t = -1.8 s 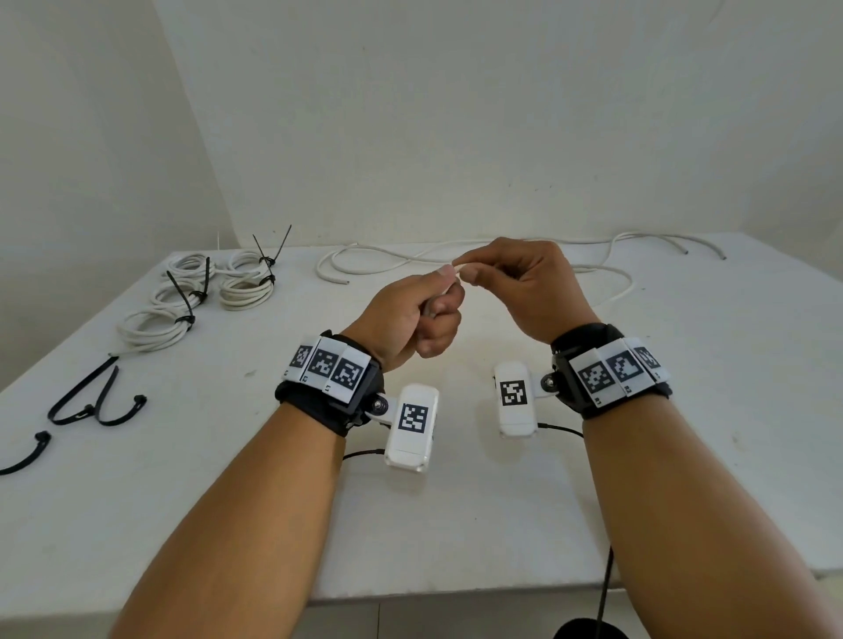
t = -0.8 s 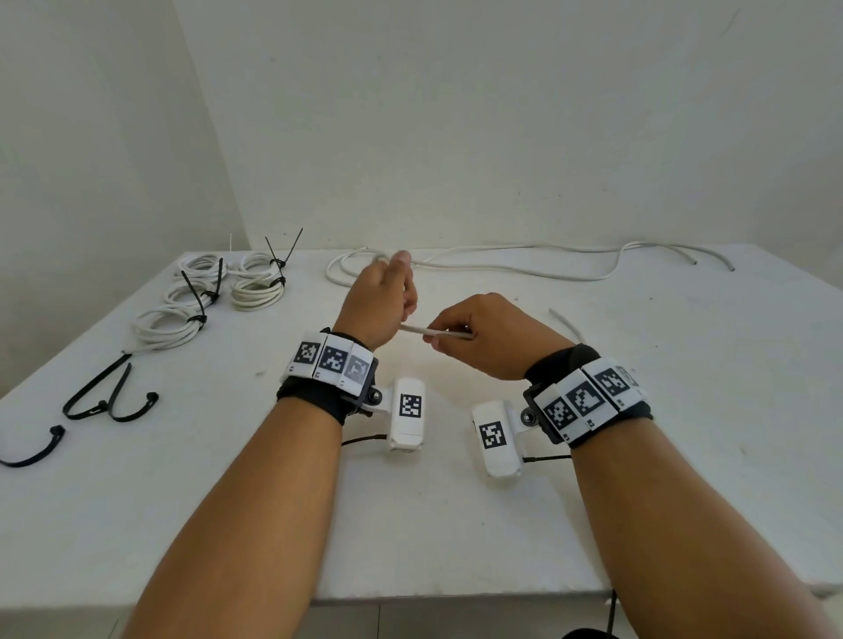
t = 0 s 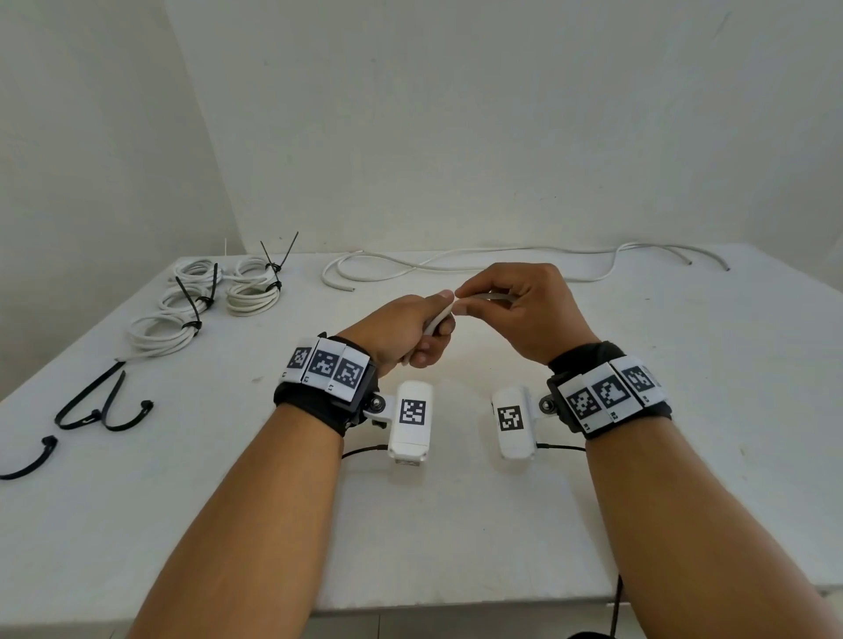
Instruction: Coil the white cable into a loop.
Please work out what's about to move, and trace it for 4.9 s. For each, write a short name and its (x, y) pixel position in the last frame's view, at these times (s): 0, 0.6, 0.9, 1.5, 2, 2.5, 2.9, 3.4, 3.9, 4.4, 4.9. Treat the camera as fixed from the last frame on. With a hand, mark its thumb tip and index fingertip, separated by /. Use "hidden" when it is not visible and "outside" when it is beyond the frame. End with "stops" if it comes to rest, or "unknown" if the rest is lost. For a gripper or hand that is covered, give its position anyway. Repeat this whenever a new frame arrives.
white cable: (441, 316) (435, 257) (425, 284) (377, 301) (431, 326) (455, 310) (434, 288) (441, 305) (434, 327) (400, 297) (278, 331)
left hand: (448, 289)/(441, 331) (421, 240)/(414, 283) (385, 228)/(400, 238) (340, 250)/(355, 254) (440, 284)/(443, 336) (446, 271)/(430, 321) (417, 257)/(406, 306) (429, 252)/(427, 311) (421, 289)/(433, 296) (384, 264)/(391, 253) (258, 273)/(271, 293)
right hand: (455, 302)/(458, 295) (465, 272)/(449, 279) (442, 297)/(419, 286) (424, 339)/(404, 332) (451, 310)/(447, 310) (476, 278)/(468, 274) (447, 289)/(427, 262) (457, 287)/(434, 288) (453, 306)/(432, 311) (418, 293)/(415, 243) (304, 319)/(271, 272)

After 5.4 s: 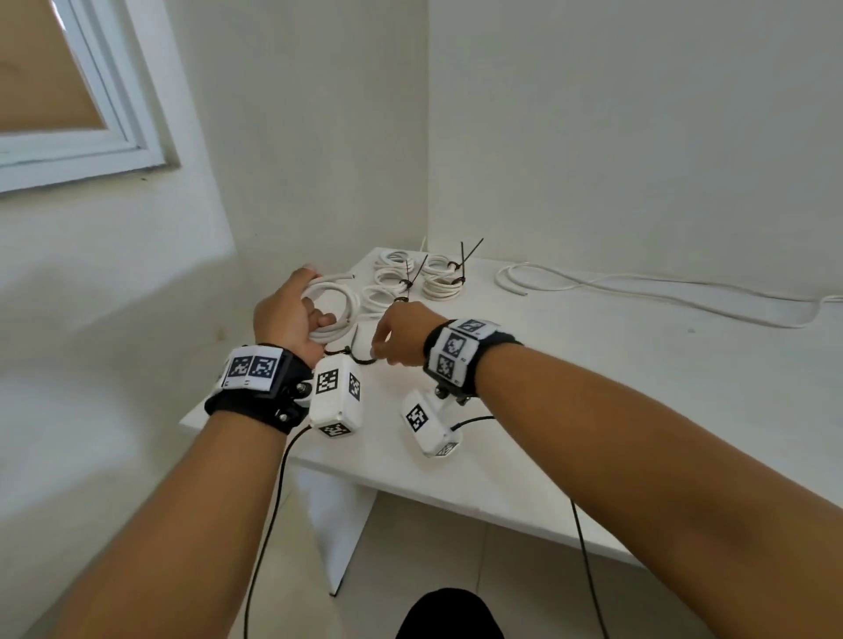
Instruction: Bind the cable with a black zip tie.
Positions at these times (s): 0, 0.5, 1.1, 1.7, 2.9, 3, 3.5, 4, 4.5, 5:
white cable: (331, 310) (330, 326) (520, 321) (657, 354) (602, 338) (604, 339) (609, 347) (629, 364) (624, 359) (614, 351)
black zip tie: hidden hidden (556, 333) (667, 320) (597, 325) (598, 326) (616, 315) (644, 331) (635, 336) (627, 346)
left hand: (319, 273)/(321, 283) (322, 284)/(312, 300) (527, 281)/(506, 294) (669, 319)/(646, 326) (599, 307)/(593, 319) (598, 307)/(591, 318) (606, 316)/(608, 320) (638, 324)/(639, 326) (632, 324)/(633, 328) (617, 317)/(618, 323)
right hand: (374, 348)/(383, 352) (383, 343)/(388, 348) (582, 321)/(579, 327) (668, 322)/(669, 323) (626, 338)/(639, 326) (618, 367)/(618, 340) (628, 324)/(628, 323) (658, 306)/(656, 310) (659, 298)/(656, 302) (642, 316)/(639, 318)

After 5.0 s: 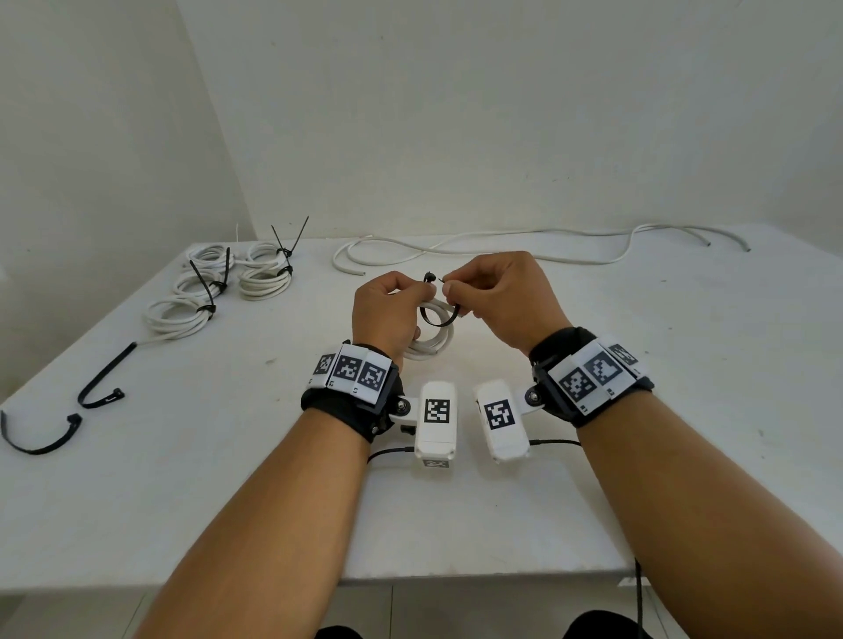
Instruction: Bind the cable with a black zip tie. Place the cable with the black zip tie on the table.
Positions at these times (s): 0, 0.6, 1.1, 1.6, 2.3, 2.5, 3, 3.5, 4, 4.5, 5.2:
white cable: (431, 329) (433, 333) (437, 333) (443, 336) (460, 348) (468, 345) (467, 333) (469, 327) (317, 294) (257, 294) hidden
black zip tie: (440, 321) (456, 318) (462, 322) (467, 318) (482, 303) (487, 301) (481, 283) (484, 279) (312, 261) (258, 268) hidden
left hand: (430, 290)/(427, 298) (441, 291)/(438, 299) (456, 290)/(444, 301) (457, 301)/(457, 306) (470, 302)/(476, 314) (464, 299)/(474, 315) (461, 288)/(469, 305) (482, 311)/(470, 303) (313, 274)/(330, 273) (259, 307)/(247, 303) (294, 262)/(273, 280)
right hand: (448, 286)/(445, 288) (462, 275)/(458, 282) (456, 288)/(460, 290) (460, 278)/(454, 294) (498, 270)/(496, 278) (504, 263)/(502, 272) (478, 264)/(474, 281) (480, 262)/(475, 282) (444, 318)/(489, 308) (440, 341)/(493, 305) (473, 332)/(534, 295)

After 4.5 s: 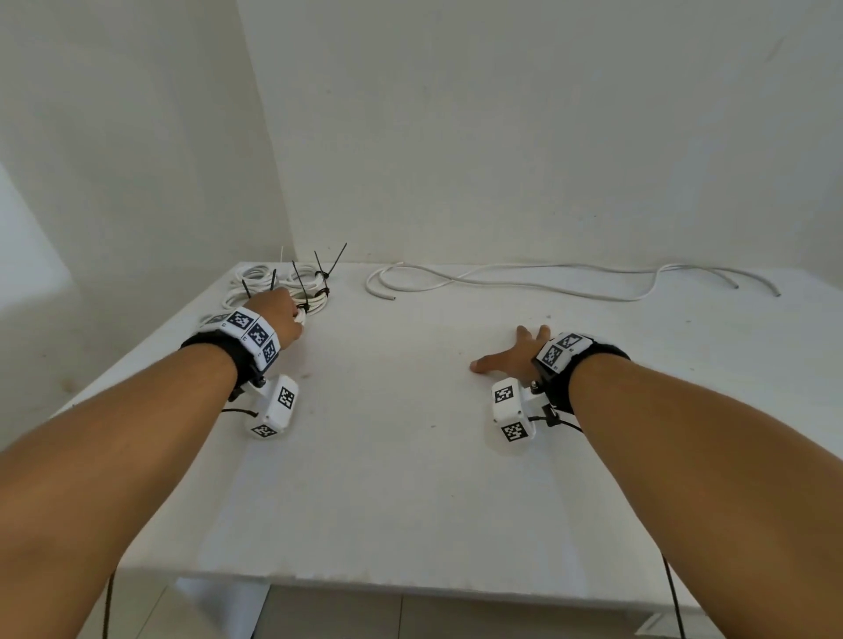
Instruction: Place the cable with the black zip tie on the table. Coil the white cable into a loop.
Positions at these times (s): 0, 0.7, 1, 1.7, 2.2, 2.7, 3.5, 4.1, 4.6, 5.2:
white cable: (299, 314) hidden hidden hidden (284, 329) stops
black zip tie: (302, 290) hidden hidden hidden (309, 305) stops
white cable: (533, 285) (533, 285) (533, 285) (548, 284) (550, 285) (566, 298) (580, 336) (489, 329) (494, 323) (513, 306)
left hand: (298, 325)/(288, 321) (334, 286)/(314, 302) (379, 278)/(373, 291) (383, 288)/(378, 288) (434, 266)/(451, 269) (480, 309)/(480, 333) (429, 271)/(445, 287) (461, 308)/(461, 338) (490, 302)/(474, 345) (499, 318)/(481, 344)
right hand: (465, 368)/(516, 335) (497, 361)/(557, 328) (491, 363)/(552, 327) (494, 364)/(552, 328) (492, 364)/(551, 325) (497, 295)/(482, 245) (460, 338)/(457, 351) (473, 333)/(472, 344) (497, 318)/(497, 314) (527, 288)/(530, 291)

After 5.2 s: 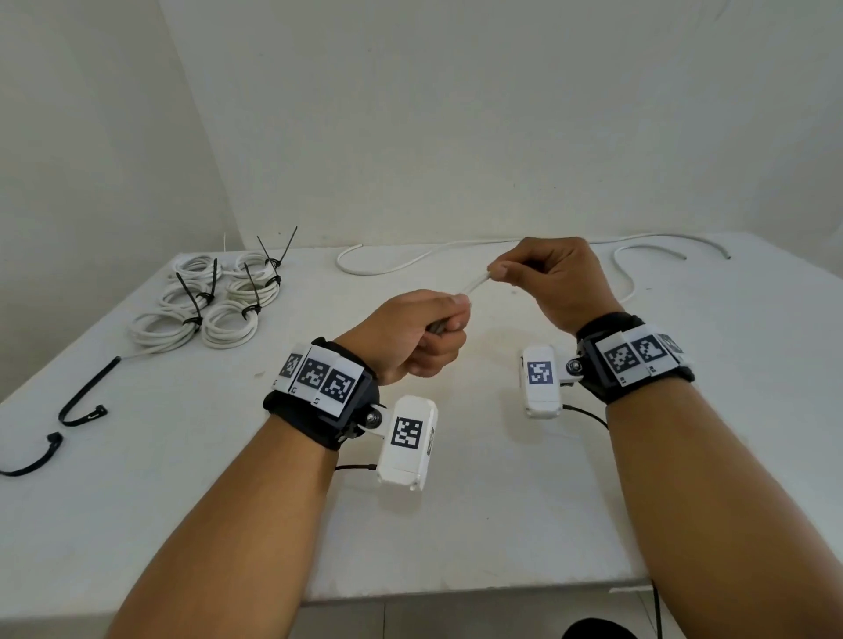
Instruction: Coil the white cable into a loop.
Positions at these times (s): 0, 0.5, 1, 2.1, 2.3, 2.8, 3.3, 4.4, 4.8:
white cable: (477, 283) (445, 303) (432, 332) (451, 279) (423, 301) (430, 332) (457, 314) (403, 282) (394, 270)
left hand: (463, 298)/(445, 326) (407, 244)/(415, 267) (410, 258)/(418, 291) (414, 228)/(422, 268) (402, 234)/(413, 261) (422, 259)/(424, 291) (453, 297)/(444, 339) (389, 235)/(400, 254) (405, 248)/(412, 270)
right hand: (490, 263)/(493, 266) (438, 302)/(464, 336) (432, 335)/(430, 345) (450, 280)/(467, 320) (436, 303)/(458, 336) (438, 339)/(435, 350) (458, 314)/(465, 310) (434, 316)/(431, 331) (438, 331)/(422, 336)

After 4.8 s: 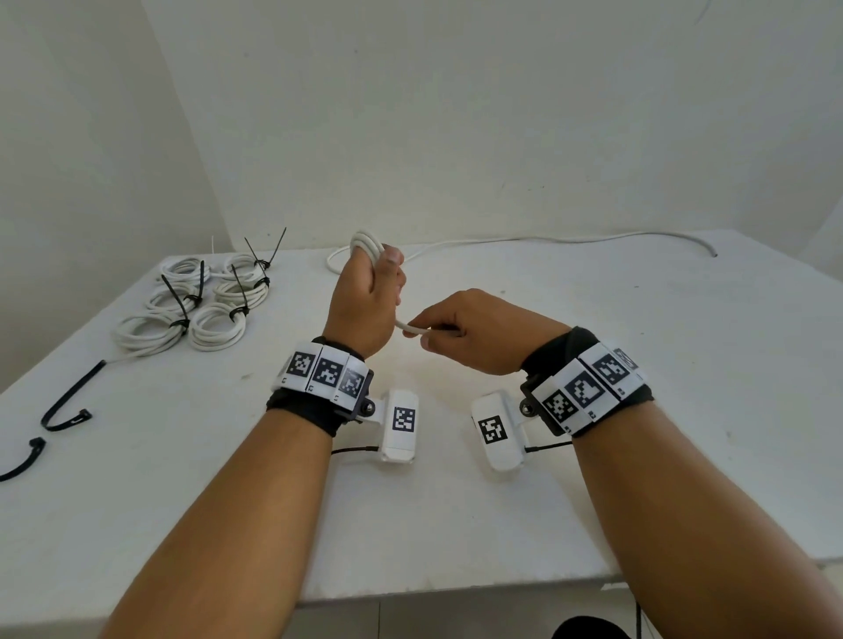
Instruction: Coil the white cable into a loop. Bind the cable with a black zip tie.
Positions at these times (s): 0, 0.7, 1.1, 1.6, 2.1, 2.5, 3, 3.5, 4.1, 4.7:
white cable: (379, 270) (451, 307) (433, 305) (415, 288) (412, 289) (400, 282) (361, 292) (102, 379) outside (84, 398)
black zip tie: (59, 402) (59, 402) (59, 402) (59, 402) (59, 402) (59, 402) (59, 402) (55, 406) (50, 411) (195, 349)
left hand: (389, 247)/(397, 269) (462, 279)/(418, 321) (426, 266)/(407, 320) (389, 243)/(387, 302) (384, 220)/(387, 297) (368, 224)/(375, 260) (328, 253)/(352, 255) (72, 328)/(71, 335) outside (61, 350)/(20, 377)
right hand: (423, 330)/(408, 335) (446, 289)/(439, 288) (466, 271)/(463, 266) (430, 285)/(422, 260) (429, 278)/(426, 254) (419, 267)/(418, 244) (370, 256)/(349, 245) (92, 332)/(119, 351) (75, 420)/(92, 410) (213, 335)/(228, 344)

